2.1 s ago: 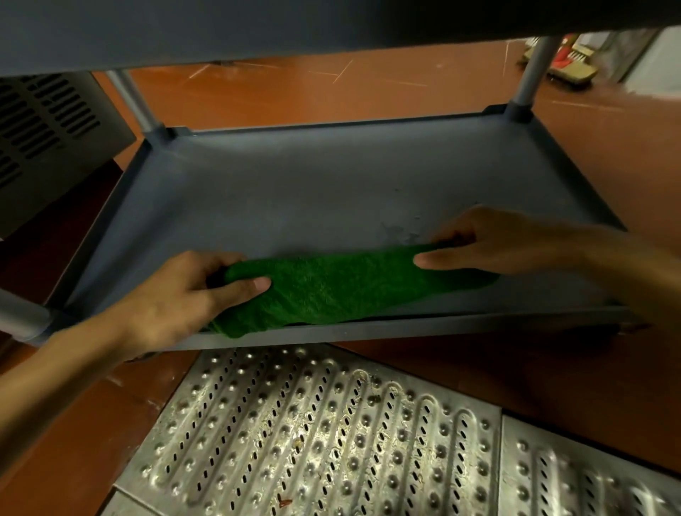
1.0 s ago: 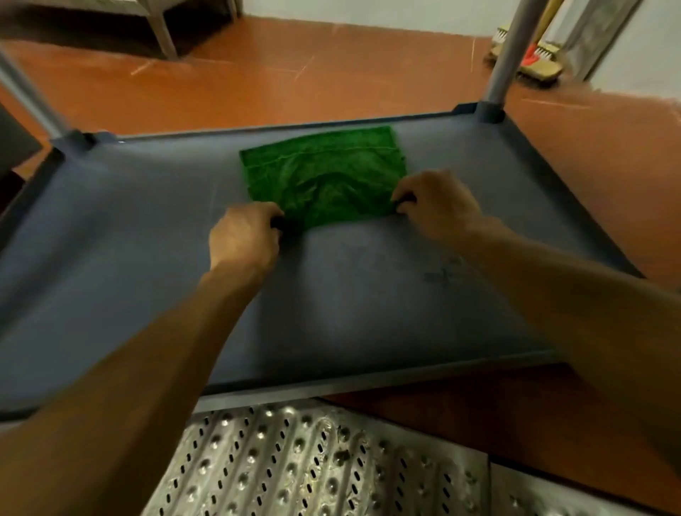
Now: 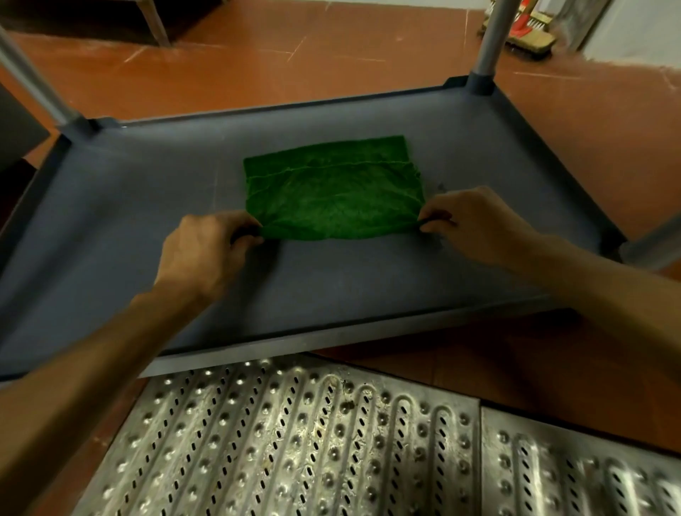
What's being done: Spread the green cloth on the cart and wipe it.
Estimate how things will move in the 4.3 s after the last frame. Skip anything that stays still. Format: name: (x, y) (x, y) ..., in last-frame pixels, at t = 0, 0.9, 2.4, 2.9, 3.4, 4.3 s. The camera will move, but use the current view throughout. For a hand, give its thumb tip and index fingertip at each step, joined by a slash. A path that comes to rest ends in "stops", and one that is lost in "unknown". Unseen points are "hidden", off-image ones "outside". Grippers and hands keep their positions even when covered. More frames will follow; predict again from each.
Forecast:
green cloth: (333, 189) (348, 279) (437, 120) (428, 151) (430, 168) (425, 216)
left hand: (251, 231)/(260, 221) (245, 303)/(262, 311) (382, 127)/(378, 118) (359, 194)/(364, 189) (346, 207)/(350, 202) (332, 247)/(335, 241)
right hand: (426, 225)/(420, 220) (465, 308)/(453, 315) (529, 112)/(525, 111) (523, 182)/(517, 180) (522, 213)/(514, 211) (510, 271)/(489, 265)

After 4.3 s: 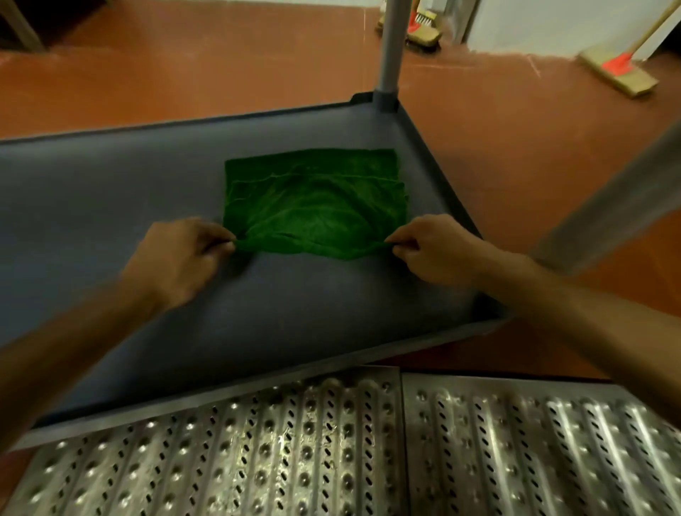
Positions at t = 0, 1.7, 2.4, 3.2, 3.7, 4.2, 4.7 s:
green cloth: (315, 203) (309, 330) (244, 277) (249, 281) (219, 290) (114, 315) (107, 327)
left hand: (227, 245)/(232, 239) (189, 396)/(205, 400) (25, 306)/(78, 289) outside outside outside outside
right hand: (398, 244)/(383, 242) (408, 271)/(404, 288) (379, 193)/(392, 205) (299, 299)/(286, 288) (258, 304)/(241, 312) (143, 343)/(134, 348) (160, 344)/(122, 314)

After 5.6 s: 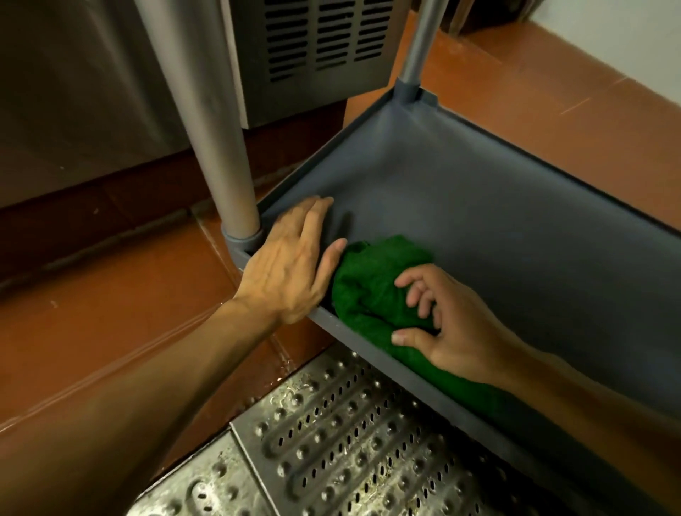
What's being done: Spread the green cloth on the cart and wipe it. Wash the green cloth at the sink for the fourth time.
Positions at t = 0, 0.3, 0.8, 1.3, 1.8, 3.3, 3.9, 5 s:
green cloth: (392, 298) (365, 292) (364, 301) (308, 262) (302, 218) (413, 351) (403, 357) hidden
left hand: (340, 238)/(326, 200) (278, 236)/(273, 214) (228, 229)/(214, 192) (239, 231)/(214, 189) (237, 239)/(217, 193) (233, 237)/(207, 195) (252, 278)/(261, 283) unknown
right hand: (391, 339)/(396, 286) (363, 322)/(368, 246) (354, 344)/(328, 275) (284, 273)/(277, 225) (293, 206)/(294, 176) (431, 374)/(406, 370) (422, 391)/(383, 335) unknown

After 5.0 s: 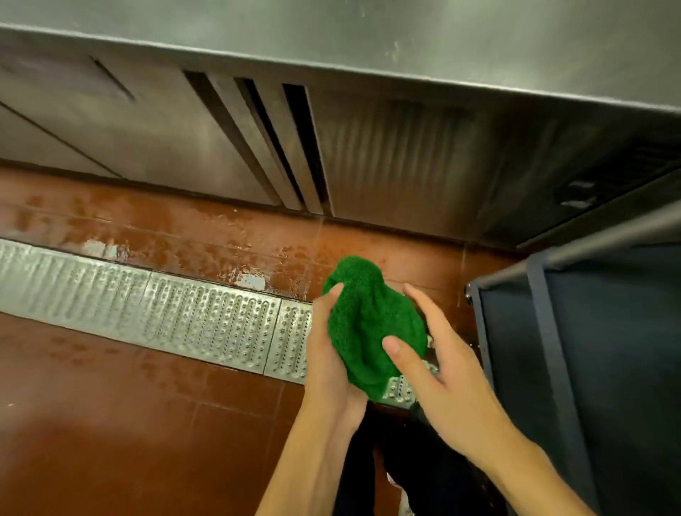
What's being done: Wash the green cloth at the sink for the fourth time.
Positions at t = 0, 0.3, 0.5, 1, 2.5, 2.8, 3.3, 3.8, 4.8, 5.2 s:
green cloth: (370, 325) (222, 259) (77, 195) outside outside outside outside outside outside outside
left hand: (346, 293)/(385, 290) (176, 223)/(241, 222) (29, 189)/(112, 185) outside outside outside outside outside outside outside
right hand: (387, 343)/(404, 280) (193, 306)/(286, 206) outside/(151, 93) outside outside outside outside outside outside outside

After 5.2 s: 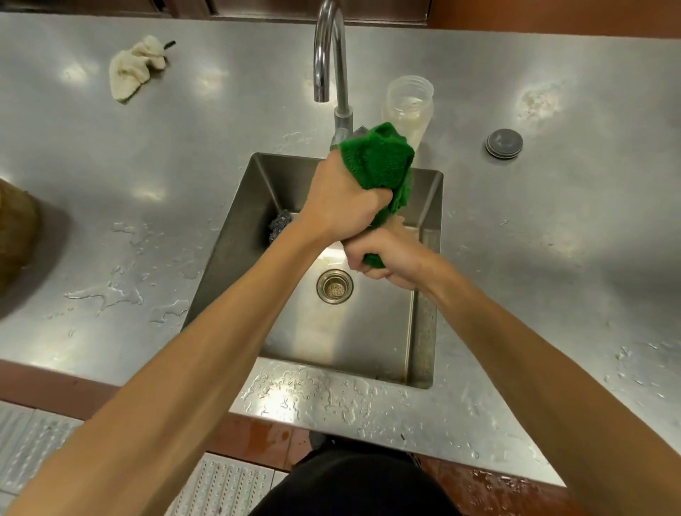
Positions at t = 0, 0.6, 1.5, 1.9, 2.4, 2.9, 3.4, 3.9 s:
green cloth: (381, 176) (339, 226) (355, 207) (350, 206) (376, 255) (460, 280) (508, 319) (485, 357)
left hand: (384, 194)/(372, 186) (354, 198)/(349, 199) (372, 195)/(379, 182) (370, 193)/(373, 180) (387, 225)/(360, 198) (469, 265)/(458, 247) (469, 301)/(454, 300) (442, 341)/(422, 315)
right hand: (354, 266)/(371, 252) (352, 276)/(358, 226) (349, 278)/(372, 259) (355, 283)/(365, 271) (382, 244)/(400, 245) (483, 242)/(477, 238) (613, 331)/(610, 312) (551, 365)/(571, 343)

